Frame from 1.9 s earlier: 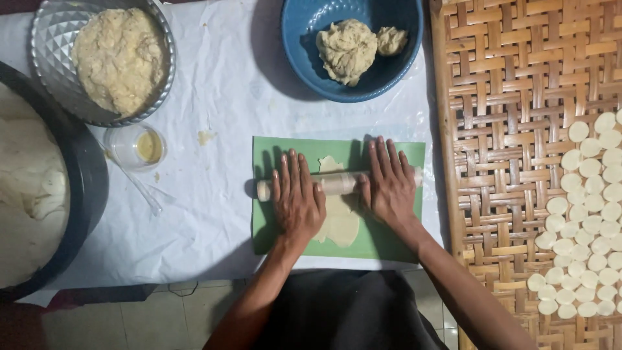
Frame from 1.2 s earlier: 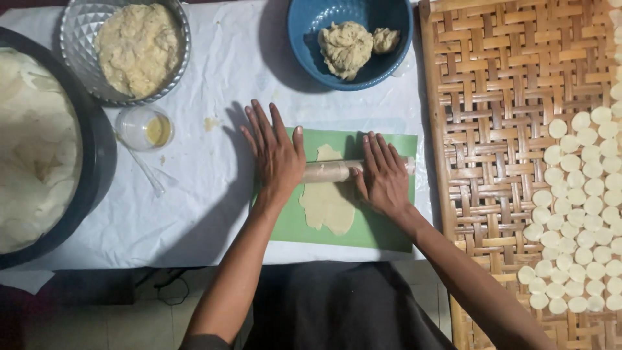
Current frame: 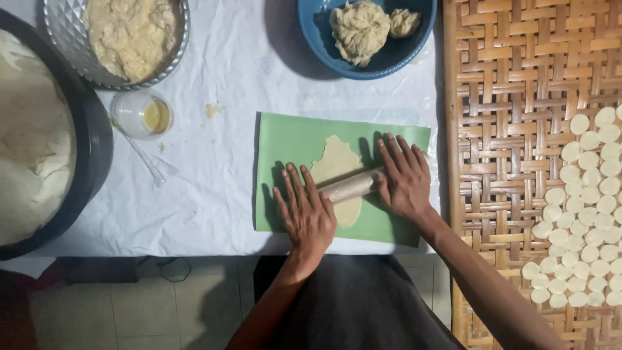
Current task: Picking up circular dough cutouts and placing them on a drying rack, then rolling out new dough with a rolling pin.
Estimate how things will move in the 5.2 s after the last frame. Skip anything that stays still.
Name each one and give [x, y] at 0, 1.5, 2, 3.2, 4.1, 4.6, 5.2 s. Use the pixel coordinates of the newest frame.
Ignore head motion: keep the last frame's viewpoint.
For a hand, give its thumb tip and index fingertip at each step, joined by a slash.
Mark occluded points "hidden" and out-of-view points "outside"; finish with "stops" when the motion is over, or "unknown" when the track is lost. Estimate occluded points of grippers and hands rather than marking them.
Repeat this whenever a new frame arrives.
rolling pin: [352, 186] [350, 185] [353, 185] [333, 168] [280, 95] [280, 94] [289, 118]
left hand: [322, 191]/[304, 165] [307, 182]/[298, 158] [314, 199]/[299, 174] [302, 213]/[285, 195] [281, 156]/[265, 142] [284, 154]/[270, 143] [337, 92]/[340, 54]
right hand: [378, 172]/[377, 140] [378, 163]/[377, 137] [381, 181]/[389, 150] [402, 209]/[429, 197] [362, 25]/[375, 20] [376, 26]/[383, 35] [381, 53]/[380, 51]

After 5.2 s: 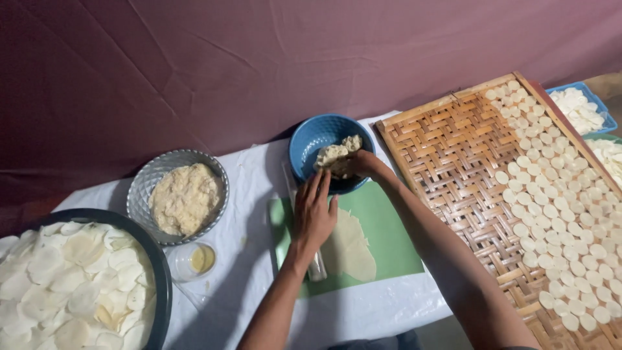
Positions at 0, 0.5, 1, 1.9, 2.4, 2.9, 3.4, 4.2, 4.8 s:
rolling pin: [304, 224] [304, 224] [304, 224] [304, 224] [304, 224] [297, 221] [353, 242] [358, 258] [363, 275]
small piece of dough: hidden [379, 253] [382, 255] [384, 257] [388, 254] [361, 261] stops
left hand: [335, 195]/[329, 172] [373, 256]/[372, 238] [374, 260]/[377, 256] [384, 280]/[376, 256] [383, 283]/[383, 257] [324, 248]/[297, 237] [332, 282]/[323, 257] [333, 265]/[324, 240] [337, 265]/[318, 243]
right hand: [347, 163]/[346, 162] [381, 251]/[386, 252] [383, 255]/[390, 260] [393, 280]/[384, 260] [393, 280]/[390, 254] [400, 281]/[404, 263] [408, 255]/[411, 243] [383, 257]/[386, 228] [382, 269]/[384, 243]

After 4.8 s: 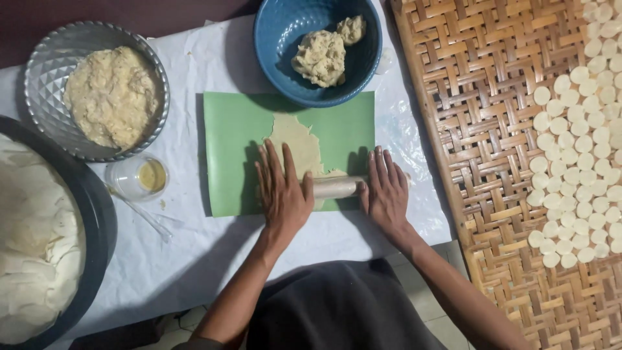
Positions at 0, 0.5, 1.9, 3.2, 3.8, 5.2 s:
rolling pin: [335, 188] [337, 194] [330, 187] [330, 156] [340, 198] [344, 224]
left hand: [308, 172]/[286, 143] [308, 189]/[292, 161] [311, 192]/[299, 167] [309, 132]/[284, 103] [317, 201]/[298, 175] [329, 235]/[304, 206]
right hand: [360, 181]/[368, 150] [363, 181]/[372, 148] [353, 154]/[377, 122] [347, 116]/[377, 83] [360, 187]/[379, 158] [375, 227]/[396, 202]

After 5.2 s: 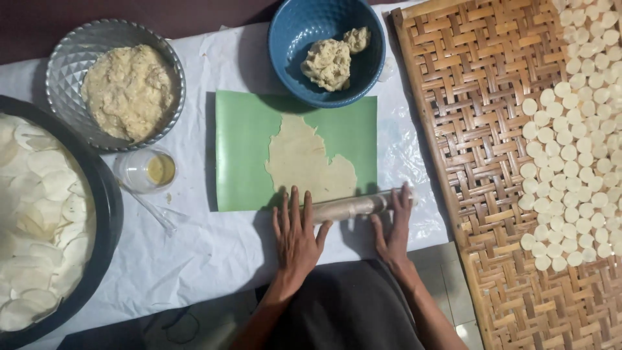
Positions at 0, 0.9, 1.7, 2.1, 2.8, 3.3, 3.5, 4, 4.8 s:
rolling pin: [345, 208] [335, 183] [325, 139] [331, 171] [335, 175] [340, 196] [341, 197] [342, 198] [339, 171]
blue plastic bowl: [327, 51] [327, 51] [327, 51] [327, 51] [315, 30] [324, 25] stops
left hand: [331, 220]/[309, 192] [306, 202]/[307, 180] [314, 139]/[294, 111] [313, 198]/[309, 175] [313, 203]/[308, 184] [314, 214]/[312, 189] [313, 214]/[312, 190] [315, 212]/[313, 187] [324, 170]/[312, 146]
right hand: [374, 215]/[392, 189] [424, 173]/[432, 156] [385, 90]/[398, 70] [343, 46]/[357, 52] [337, 41]/[344, 43] [357, 162]/[353, 152] [349, 177]/[345, 154] [347, 160]/[349, 155] [379, 159]/[381, 133]

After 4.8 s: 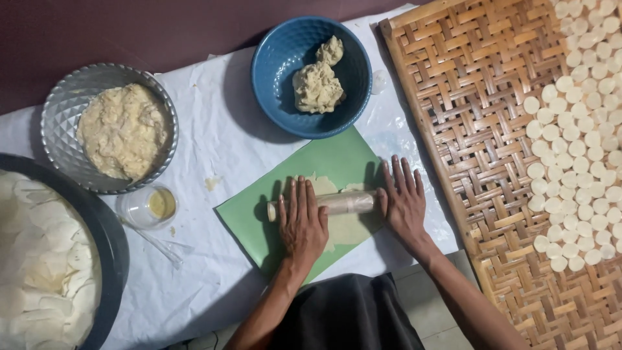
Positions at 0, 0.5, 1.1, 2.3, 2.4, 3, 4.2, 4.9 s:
rolling pin: [340, 203] [336, 181] [336, 192] [335, 210] [336, 211] [344, 214] [341, 198] [339, 183]
left hand: [325, 205]/[310, 181] [305, 157]/[281, 137] [313, 177]/[286, 156] [320, 239]/[309, 214] [321, 237]/[310, 213] [322, 238]/[318, 219] [329, 203]/[311, 179] [319, 176]/[301, 155]
right hand: [380, 187]/[380, 161] [367, 127]/[391, 98] [362, 148]/[385, 118] [328, 63]/[328, 73] [323, 60]/[331, 59] [355, 181]/[348, 167] [375, 173]/[380, 157] [366, 156]/[379, 125]

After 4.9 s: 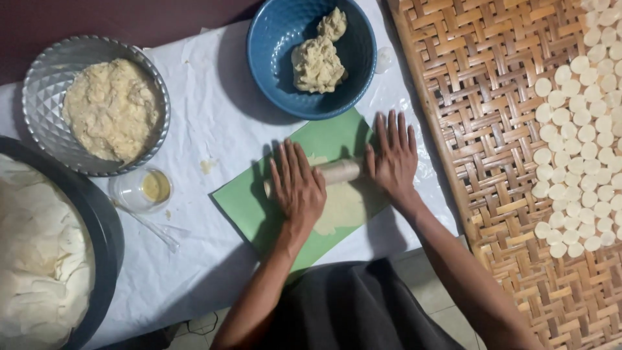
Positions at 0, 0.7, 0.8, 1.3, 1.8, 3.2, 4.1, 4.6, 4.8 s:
rolling pin: [335, 173] [332, 154] [332, 149] [339, 158] [342, 208] [345, 215] [346, 214] [364, 230] [366, 228]
blue plastic bowl: [312, 56] [312, 56] [312, 56] [312, 56] [312, 56] [305, 84] [304, 54] stops
left hand: [315, 166]/[297, 143] [303, 134]/[275, 117] [298, 125]/[268, 112] [291, 138]/[285, 133] [325, 237]/[315, 227] [311, 230]/[317, 212] [323, 229]/[326, 210] [335, 247]/[338, 230] [337, 246]/[338, 228]
right hand: [364, 145]/[379, 113] [358, 106]/[377, 76] [360, 96]/[378, 69] [383, 118]/[386, 112] [409, 160]/[409, 159] [345, 69]/[338, 27] [355, 106]/[357, 101] [338, 175]/[332, 172] [339, 180]/[334, 175]

